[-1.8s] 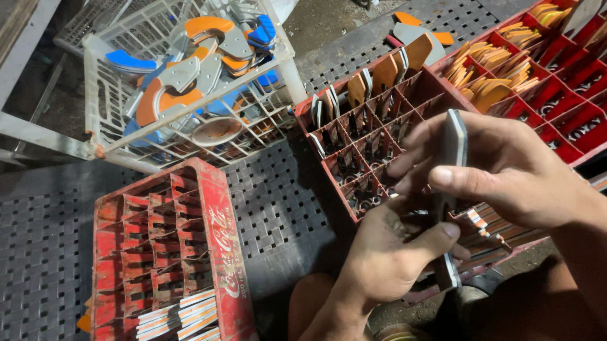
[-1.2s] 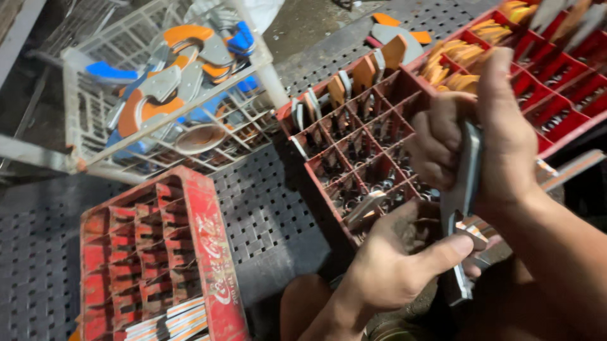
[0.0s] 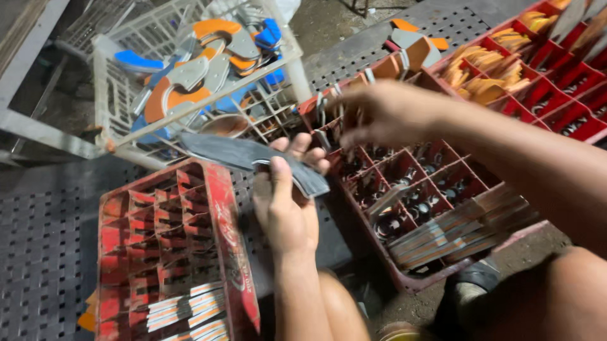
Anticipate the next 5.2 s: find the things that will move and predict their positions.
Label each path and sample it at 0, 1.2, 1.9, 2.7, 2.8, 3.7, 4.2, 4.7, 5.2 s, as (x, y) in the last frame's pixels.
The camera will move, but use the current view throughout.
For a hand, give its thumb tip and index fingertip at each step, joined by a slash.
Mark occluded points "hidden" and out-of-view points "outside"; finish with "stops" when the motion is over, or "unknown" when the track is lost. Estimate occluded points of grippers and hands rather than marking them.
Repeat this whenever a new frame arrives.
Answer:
gray curved plate stack: (256, 159) (435, 164) (445, 183) (452, 183) (448, 181) (458, 189) (458, 192) (469, 189) (471, 172)
gray curved plate: (323, 141) (452, 165) (454, 181) (461, 181) (455, 180) (464, 189) (464, 191) (476, 189) hidden
left hand: (273, 157)/(283, 139) (429, 186)/(427, 163) (454, 206)/(451, 196) (458, 208)/(468, 193) (455, 207)/(459, 190) (469, 215)/(473, 201) (473, 214)/(479, 206) (474, 216)/(458, 202) (398, 189)/(469, 219)
right hand: (345, 144)/(324, 111) (483, 174)/(457, 108) (486, 199)/(466, 73) (476, 213)/(477, 70) (460, 210)/(456, 73) (479, 201)/(451, 130) (594, 87)/(453, 86) (563, 65)/(471, 154) (597, 52)/(501, 141)

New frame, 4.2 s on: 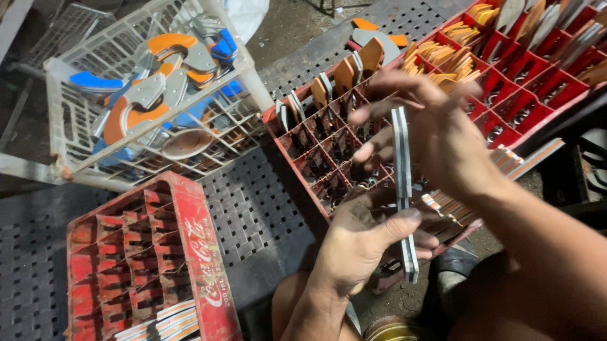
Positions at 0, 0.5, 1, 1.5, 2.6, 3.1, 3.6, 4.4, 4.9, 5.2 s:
gray curved plate stack: (404, 194) (409, 192) (409, 175) (401, 171) (392, 174) (377, 190) (353, 209) stops
left hand: (414, 216)/(423, 206) (417, 217)/(406, 204) (341, 198)/(411, 221) (344, 187)/(396, 222) (352, 182)/(368, 206) (361, 211)/(348, 200) (340, 227)/(333, 221) (354, 228)/(334, 227) (344, 236)/(328, 227) (344, 235)/(328, 225)
right hand: (477, 94)/(374, 97) (453, 75)/(402, 159) (499, 56)/(425, 145) (476, 64)/(413, 142) (438, 50)/(399, 133) (413, 189)/(403, 166) (375, 210)/(362, 193) (409, 147)/(401, 143) (393, 53)/(375, 42) (374, 52)/(378, 46)

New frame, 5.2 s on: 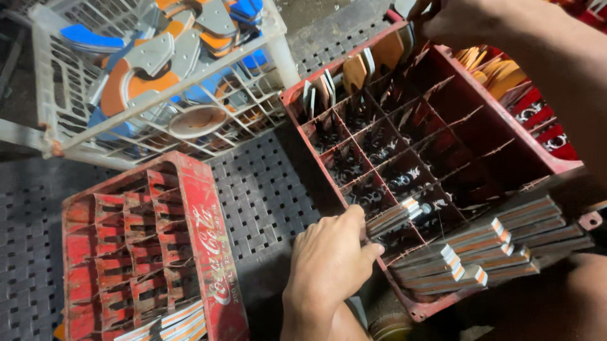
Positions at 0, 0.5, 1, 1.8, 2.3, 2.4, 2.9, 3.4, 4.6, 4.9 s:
orange and gray curved plate: (417, 33) (424, 17) (413, 22) (406, 48) (421, 24) (447, 19) (535, 228) (552, 237) (527, 238) (538, 242)
left hand: (378, 247)/(359, 233) (378, 240)/(354, 219) (375, 240)/(351, 220) (372, 243)/(350, 224) (381, 250)/(353, 224) (378, 250)/(351, 218) (510, 251)/(517, 222) (509, 248)/(524, 233) (498, 249)/(513, 234) (499, 249)/(510, 237)
right hand: (426, 30)/(430, 23) (453, 42)/(437, 21) (438, 38)/(419, 18) (411, 58)/(398, 38) (463, 48)/(453, 24) (488, 48)/(475, 16) (549, 268)/(565, 91) (527, 240)/(533, 100) (501, 234)/(489, 127) (539, 263)/(512, 113)

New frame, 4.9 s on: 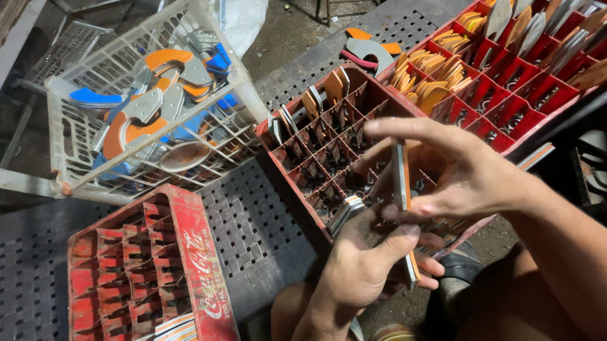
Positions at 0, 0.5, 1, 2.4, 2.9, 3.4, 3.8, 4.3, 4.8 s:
orange and gray curved plate: (404, 208) (434, 207) (431, 182) (276, 168) (281, 166) (378, 180) (403, 192) (402, 205) (404, 214)
orange and gray curved plate: (336, 86) (336, 86) (336, 86) (350, 81) (352, 45) (407, 171) (416, 189) (410, 204) (411, 213)
left hand: (411, 227)/(426, 219) (417, 236)/(437, 235) (417, 234)/(413, 214) (264, 174)/(288, 162) (282, 173)/(295, 160) (371, 199)/(383, 177) (398, 206)/(407, 186) (410, 218)/(415, 194) (413, 225)/(421, 212)
right hand: (411, 225)/(376, 121) (480, 74)/(436, 163) (508, 52)/(426, 145) (352, 101)/(331, 63) (360, 56)/(353, 39) (414, 179)/(396, 128) (428, 193)/(405, 135) (412, 191)/(393, 132) (412, 219)/(397, 127)

